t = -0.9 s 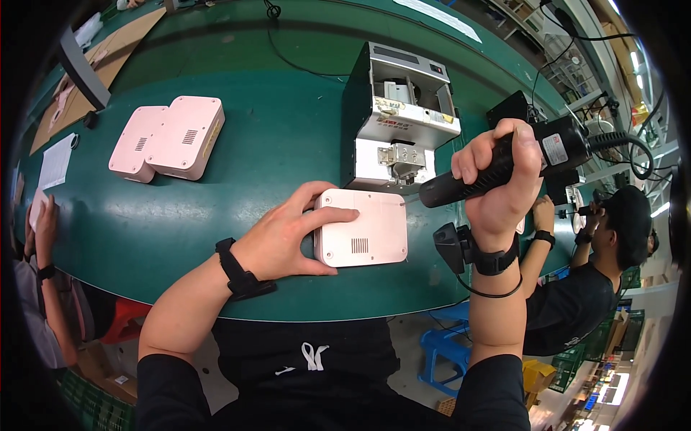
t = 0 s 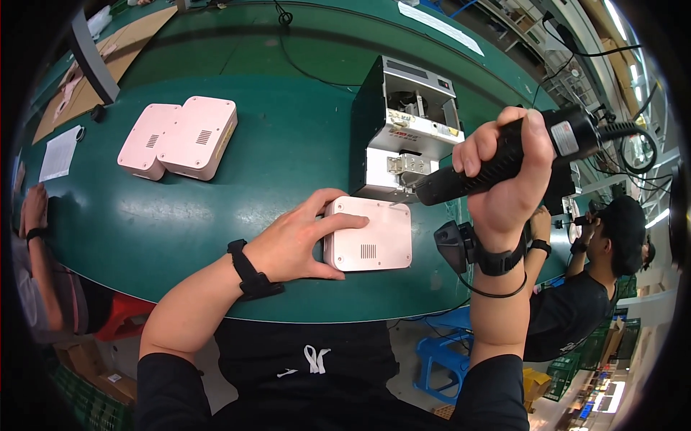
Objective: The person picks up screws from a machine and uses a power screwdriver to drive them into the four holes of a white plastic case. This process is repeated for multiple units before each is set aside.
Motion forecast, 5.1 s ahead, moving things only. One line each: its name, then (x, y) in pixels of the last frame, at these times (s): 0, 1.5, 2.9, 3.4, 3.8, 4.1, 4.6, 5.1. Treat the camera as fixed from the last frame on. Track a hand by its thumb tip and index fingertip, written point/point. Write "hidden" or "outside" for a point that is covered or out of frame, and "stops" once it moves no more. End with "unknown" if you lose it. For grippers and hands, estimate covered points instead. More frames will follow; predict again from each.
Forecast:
black power screwdriver: (505, 156) (512, 152) (500, 135) (520, 145) (534, 221) (519, 234) (525, 210) (523, 213)
white plastic case: (369, 233) (403, 239) (377, 232) stops
left hand: (339, 276)/(363, 224) (371, 276)/(405, 228) (343, 266)/(371, 222) stops
right hand: (538, 114)/(501, 113) (546, 111)/(503, 114) (523, 92)/(494, 98) (555, 108)/(520, 103) (573, 192)/(537, 179) (551, 212)/(521, 204) (563, 181)/(527, 172) (574, 177)/(526, 166)

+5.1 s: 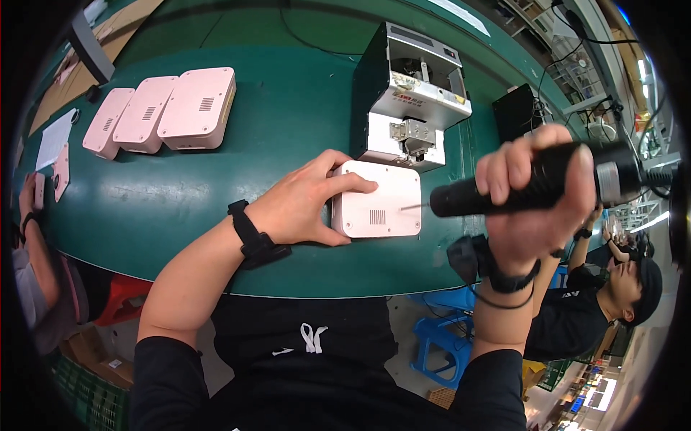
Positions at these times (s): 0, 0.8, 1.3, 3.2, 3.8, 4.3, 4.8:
black power screwdriver: (532, 182) (526, 199) (523, 168) (516, 98) (520, 111) (501, 204) (454, 232)
right hand: (585, 148)/(535, 133) (575, 180)/(525, 159) (579, 133)/(524, 119) (550, 51)/(522, 58) (560, 71)/(525, 69) (599, 180)/(523, 139) (512, 237)/(466, 171)

